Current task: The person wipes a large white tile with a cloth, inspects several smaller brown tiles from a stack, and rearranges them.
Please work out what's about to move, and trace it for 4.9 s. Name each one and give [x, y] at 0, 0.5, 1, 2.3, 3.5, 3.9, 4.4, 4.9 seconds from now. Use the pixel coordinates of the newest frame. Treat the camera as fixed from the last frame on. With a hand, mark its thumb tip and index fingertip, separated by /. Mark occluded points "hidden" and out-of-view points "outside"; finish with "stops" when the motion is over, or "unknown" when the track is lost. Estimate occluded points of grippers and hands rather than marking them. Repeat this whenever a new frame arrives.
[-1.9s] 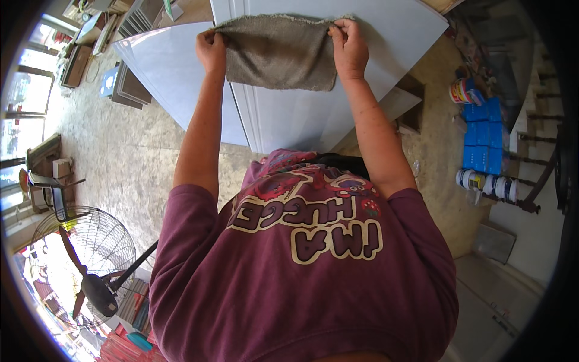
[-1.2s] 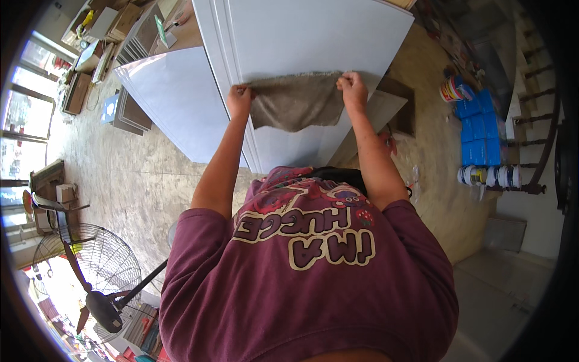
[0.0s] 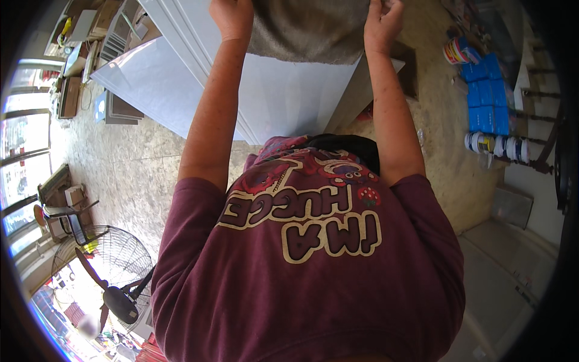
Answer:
gray-brown cleaning cloth: [308, 25] [306, 78] [294, 113] [278, 118] [261, 79] [245, 36] [292, 91] [314, 70]
left hand: outside [262, 63]/[258, 62] [254, 128]/[252, 126] [240, 130]/[238, 130] [209, 72]/[207, 73] [180, 29]/[178, 28] [244, 86]/[243, 87] [266, 70]/[264, 68]
right hand: outside [350, 59]/[355, 56] [331, 96]/[334, 91] [315, 97]/[318, 92] [307, 54]/[312, 51] [310, 7]/[318, 2] [337, 60]/[342, 59] [364, 46]/[368, 46]

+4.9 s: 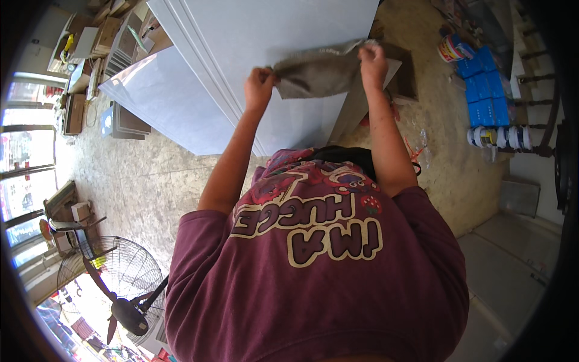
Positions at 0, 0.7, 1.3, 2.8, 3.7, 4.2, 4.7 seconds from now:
gray-brown cleaning cloth: [317, 73] [306, 110] [292, 111] [265, 88] [244, 16] [314, 21] [301, 32]
left hand: [272, 76]/[269, 74] [267, 136]/[265, 135] [271, 117]/[266, 113] [218, 95]/[217, 95] [208, 13]/[175, 3] [294, 27]/outside [276, 36]/[253, 9]
right hand: [361, 48]/[364, 47] [333, 86]/[336, 85] [306, 92]/[307, 88] [308, 58]/[309, 56] [281, 6]/outside [348, 15]/outside [338, 31]/[351, 7]

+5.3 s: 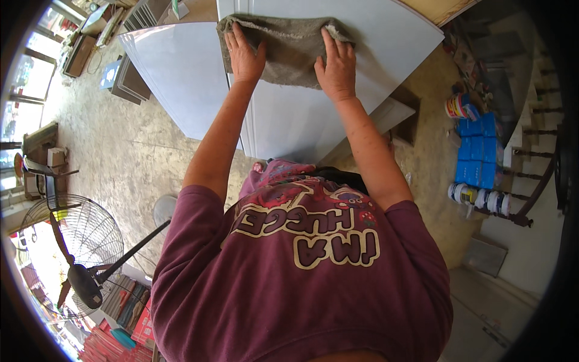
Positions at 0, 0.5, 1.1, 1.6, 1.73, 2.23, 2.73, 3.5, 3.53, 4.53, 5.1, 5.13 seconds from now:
gray-brown cleaning cloth: [288, 52] [288, 104] [265, 121] [254, 136] [252, 143] [241, 165] [212, 155] [192, 164] [192, 162] [185, 93] [182, 57] [181, 57]
left hand: [264, 43]/[233, 23] [264, 92]/[242, 85] [224, 117]/[228, 117] [214, 137]/[218, 136] [213, 147]/[216, 146] [207, 174]/[209, 173] [188, 166]/[191, 165] [165, 161]/[168, 160] [164, 160]/[167, 159] [155, 93]/[159, 92] [151, 41]/[153, 41] [151, 41]/[152, 41]
right hand: [323, 57]/[325, 31] [320, 108]/[323, 92] [293, 120]/[294, 114] [286, 132]/[285, 127] [284, 135]/[284, 131] [271, 148]/[271, 145] [236, 141]/[237, 138] [217, 154]/[215, 149] [217, 153]/[215, 147] [219, 77]/[224, 76] [220, 34]/[227, 31] [219, 34]/[227, 30]

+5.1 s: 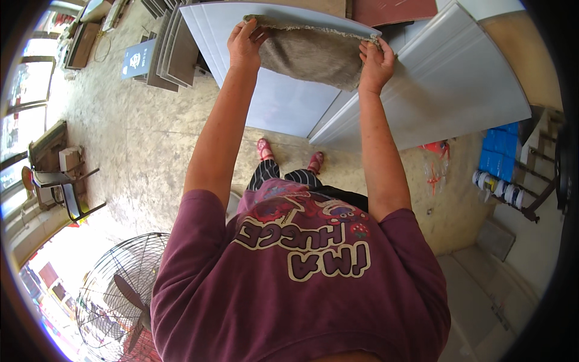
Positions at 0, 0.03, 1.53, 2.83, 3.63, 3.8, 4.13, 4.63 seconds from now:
gray-brown cleaning cloth: [311, 54] [310, 54] [306, 58] [253, 60] [312, 67] [307, 76] [285, 79] [242, 63]
left hand: [252, 21]/[252, 21] [251, 20]/[251, 20] [255, 26]/[257, 26] [203, 37]/[206, 35] [257, 40]/[259, 40] [260, 49]/[263, 50] [236, 60]/[239, 60] [190, 48]/[193, 46]
right hand: [371, 42]/[375, 39] [370, 41]/[374, 38] [363, 54]/[369, 49] [297, 43]/[302, 38] [363, 54]/[369, 49] [358, 65]/[363, 60] [330, 70]/[334, 64] [284, 43]/[288, 36]

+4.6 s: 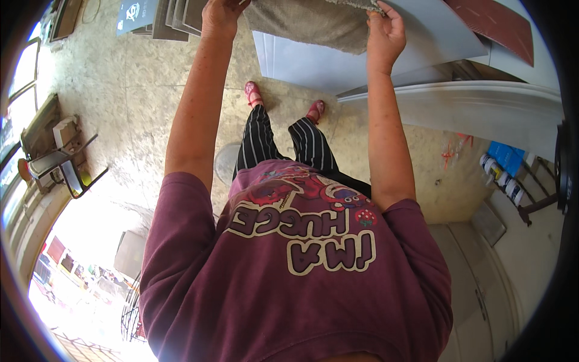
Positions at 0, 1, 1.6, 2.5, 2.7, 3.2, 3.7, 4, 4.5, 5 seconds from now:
gray-brown cleaning cloth: [309, 21] [340, 63] [296, 59] [295, 67] [290, 67] [320, 82] [312, 53] [315, 19] outside [297, 39]
left hand: outside [294, 44]/[294, 44] [252, 50]/[253, 49] [258, 61]/[257, 60] [255, 65]/[255, 65] [287, 79]/[285, 79] [263, 41]/[263, 41] outside outside [246, 23]/[248, 22]
right hand: [376, 13]/[380, 5] [384, 68]/[388, 65] [337, 63]/[340, 61] [331, 72]/[333, 69] [325, 74]/[326, 72] [350, 87]/[354, 85] [360, 62]/[363, 58] [390, 32]/[394, 26] outside [347, 45]/[350, 39]

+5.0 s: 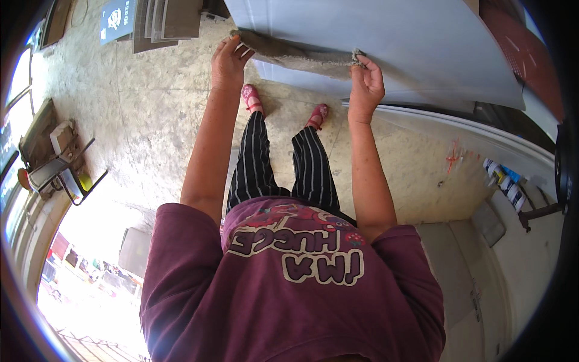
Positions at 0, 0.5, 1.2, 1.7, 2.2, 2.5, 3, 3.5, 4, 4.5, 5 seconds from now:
gray-brown cleaning cloth: [297, 56] [425, 70] [363, 83] [341, 55] [286, 64] [278, 71] [331, 85] [328, 88] [279, 80] [326, 96] [317, 74]
left hand: [234, 36]/[236, 34] outside [318, 57]/[319, 56] [217, 10]/[222, 8] [228, 49]/[228, 47] [237, 60]/[237, 59] [295, 69]/[296, 70] [293, 78]/[293, 78] [251, 81]/[250, 81] [295, 96]/[294, 96] [273, 65]/[274, 66]
right hand: [358, 65]/[362, 57] [499, 112]/[506, 110] [411, 95]/[417, 91] [421, 56]/[429, 48] [328, 67]/[331, 60] [313, 77]/[314, 72] [371, 92]/[377, 89] [360, 92]/[366, 91] [311, 87]/[314, 84] [356, 103]/[362, 98] [366, 86]/[373, 83]

